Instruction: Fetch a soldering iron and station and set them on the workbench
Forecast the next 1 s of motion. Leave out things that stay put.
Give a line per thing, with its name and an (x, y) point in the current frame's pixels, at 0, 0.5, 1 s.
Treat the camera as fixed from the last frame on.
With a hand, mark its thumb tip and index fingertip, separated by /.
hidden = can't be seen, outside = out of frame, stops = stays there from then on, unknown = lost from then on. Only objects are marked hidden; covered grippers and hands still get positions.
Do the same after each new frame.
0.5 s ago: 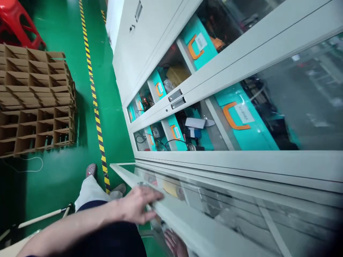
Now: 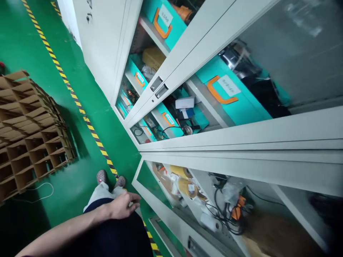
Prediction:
left hand: (137, 201)/(142, 203) (117, 174)/(119, 175) (107, 124)/(105, 126)

